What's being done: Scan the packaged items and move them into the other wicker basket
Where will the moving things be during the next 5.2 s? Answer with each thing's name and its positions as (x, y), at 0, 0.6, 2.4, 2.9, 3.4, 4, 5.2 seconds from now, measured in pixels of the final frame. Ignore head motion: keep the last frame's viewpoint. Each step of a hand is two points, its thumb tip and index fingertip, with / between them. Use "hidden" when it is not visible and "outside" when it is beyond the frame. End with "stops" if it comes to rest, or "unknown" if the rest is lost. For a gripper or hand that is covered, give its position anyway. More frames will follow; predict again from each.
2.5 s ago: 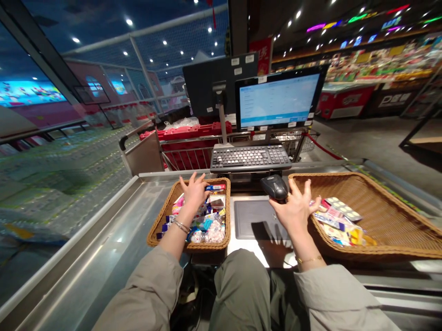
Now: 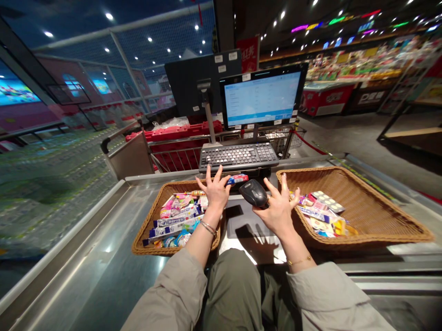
black handheld barcode scanner: (254, 193) (254, 193) (380, 199) (353, 191) (291, 181) (260, 184) (263, 186)
blue and red gum pack: (237, 179) (237, 179) (311, 202) (310, 213) stops
long white and blue candy stick: hidden hidden hidden hidden hidden (188, 210) (196, 195)
left hand: (230, 184)/(231, 177) (229, 183)/(231, 177) (301, 192)/(310, 180) (277, 193)/(279, 182) (232, 192)/(232, 182) (200, 205)/(200, 201) (193, 178)/(191, 181)
right hand: (256, 203)/(258, 201) (256, 203)/(258, 202) (365, 204)/(394, 198) (338, 199)/(362, 189) (283, 190)/(295, 179) (256, 193)/(261, 192) (258, 195)/(263, 192)

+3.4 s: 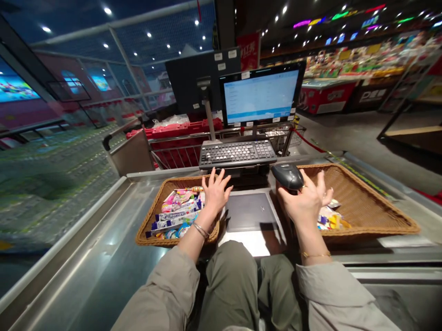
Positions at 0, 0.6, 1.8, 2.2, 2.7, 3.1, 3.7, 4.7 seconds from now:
black handheld barcode scanner: (287, 177) (258, 180) (260, 182) (259, 181) (260, 182) stops
long white and blue candy stick: hidden (189, 205) (196, 190) (193, 184) (196, 199) (201, 198) (203, 198) (212, 179)
left hand: (231, 187)/(231, 177) (200, 200)/(200, 196) (193, 174)/(192, 177) (180, 174)/(182, 177) (176, 198)/(173, 196) (198, 198)/(197, 193) (202, 205)/(199, 204) (207, 184)/(208, 183)
right hand: (280, 185)/(291, 175) (254, 188)/(258, 187) (256, 189)/(261, 187) (256, 190)/(259, 187) (256, 191)/(260, 188) (257, 191)/(261, 188) (257, 192)/(261, 190) (259, 191)/(264, 187)

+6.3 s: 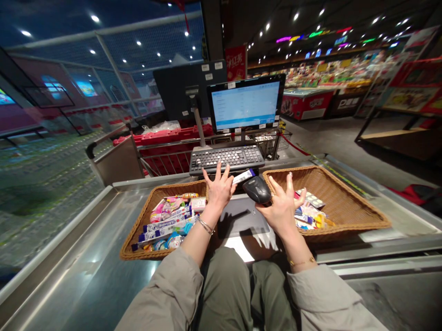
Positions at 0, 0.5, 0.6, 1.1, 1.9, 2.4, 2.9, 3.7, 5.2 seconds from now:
black handheld barcode scanner: (258, 190) (261, 190) (262, 190) (264, 189) (334, 186) (337, 189) (270, 176) (216, 193) (218, 194)
long white and blue candy stick: (242, 177) (246, 176) (247, 176) (248, 175) (285, 187) (295, 202) stops
left hand: (235, 184)/(235, 181) (239, 183)/(239, 179) (240, 182)/(240, 179) (241, 183)/(241, 179) (276, 185)/(276, 186) (277, 189)/(280, 179) (233, 190)/(234, 180) (191, 213)/(189, 207) (173, 207)/(170, 200)
right hand: (260, 200)/(260, 196) (263, 199)/(263, 196) (264, 199)/(264, 196) (266, 198)/(267, 195) (323, 192)/(334, 187) (324, 194)/(336, 191) (266, 185)/(271, 182) (217, 202)/(218, 197) (219, 202)/(220, 199)

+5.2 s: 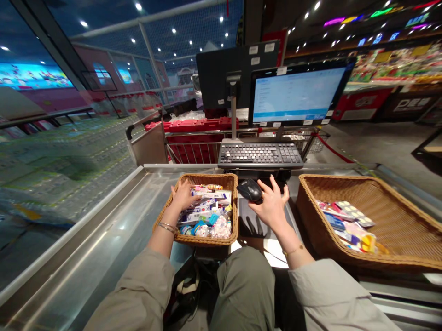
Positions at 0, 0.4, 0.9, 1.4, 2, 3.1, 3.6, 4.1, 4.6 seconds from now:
black handheld barcode scanner: (250, 190) (251, 191) (252, 190) (254, 190) (253, 187) (255, 188) (266, 185) (311, 183) (383, 194)
long white and blue candy stick: (211, 195) (219, 196) (219, 198) (220, 192) (236, 177) (242, 175) (247, 174) (276, 177) (324, 194)
left hand: (200, 195)/(197, 187) (214, 200)/(215, 195) (215, 202)/(215, 199) (214, 195)/(214, 195) (227, 181)/(228, 180) (235, 180)/(235, 178) (240, 179)/(239, 178) (268, 181)/(266, 180) (309, 188)/(306, 191)
right hand: (250, 199)/(252, 195) (251, 199)/(252, 196) (253, 199)/(254, 195) (255, 198)/(256, 195) (255, 197)/(257, 195) (257, 198)/(258, 196) (267, 196)/(268, 192) (308, 192)/(310, 190) (372, 201)/(377, 198)

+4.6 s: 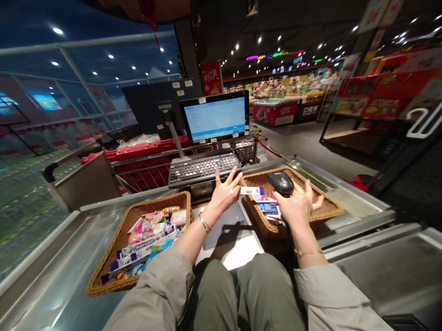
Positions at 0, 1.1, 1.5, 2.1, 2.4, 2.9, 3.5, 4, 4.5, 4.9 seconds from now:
black handheld barcode scanner: (280, 182) (271, 183) (240, 184) (213, 192) (208, 196) stops
long white and blue candy stick: (251, 191) hidden hidden (275, 209) stops
small white and yellow snack packet: hidden hidden hidden hidden hidden hidden hidden (160, 221) (166, 213) (175, 202)
left hand: (240, 190)/(241, 193) (226, 199)/(226, 185) (196, 204)/(195, 191) (163, 217)/(162, 210) (162, 218)/(160, 214) (163, 219)/(161, 216) (171, 214)/(171, 207) (159, 227)/(158, 222) (157, 218)/(161, 211) (167, 209)/(169, 200)
right hand: (275, 189)/(280, 185) (265, 191)/(271, 186) (237, 193)/(242, 187) (212, 200)/(215, 198) (208, 204)/(211, 202) (207, 206)/(211, 205) stops

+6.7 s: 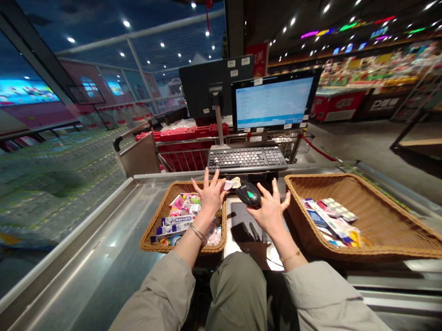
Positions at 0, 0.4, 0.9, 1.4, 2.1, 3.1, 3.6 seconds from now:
black handheld barcode scanner: (249, 194) (249, 193) (272, 188) (326, 187) (387, 199) (271, 180) (252, 186)
small white and yellow snack packet: (233, 184) (233, 182) (248, 178) (284, 179) (312, 208) stops
left hand: (226, 190)/(226, 181) (228, 190)/(228, 180) (243, 187)/(243, 176) (278, 185)/(281, 173) (307, 192)/(314, 177) (227, 193)/(224, 180) (207, 200)/(205, 189)
right hand: (250, 204)/(251, 202) (251, 203)/(252, 200) (271, 198)/(273, 196) (319, 195)/(332, 186) (374, 204)/(398, 197) (268, 188)/(271, 187) (250, 194)/(253, 194)

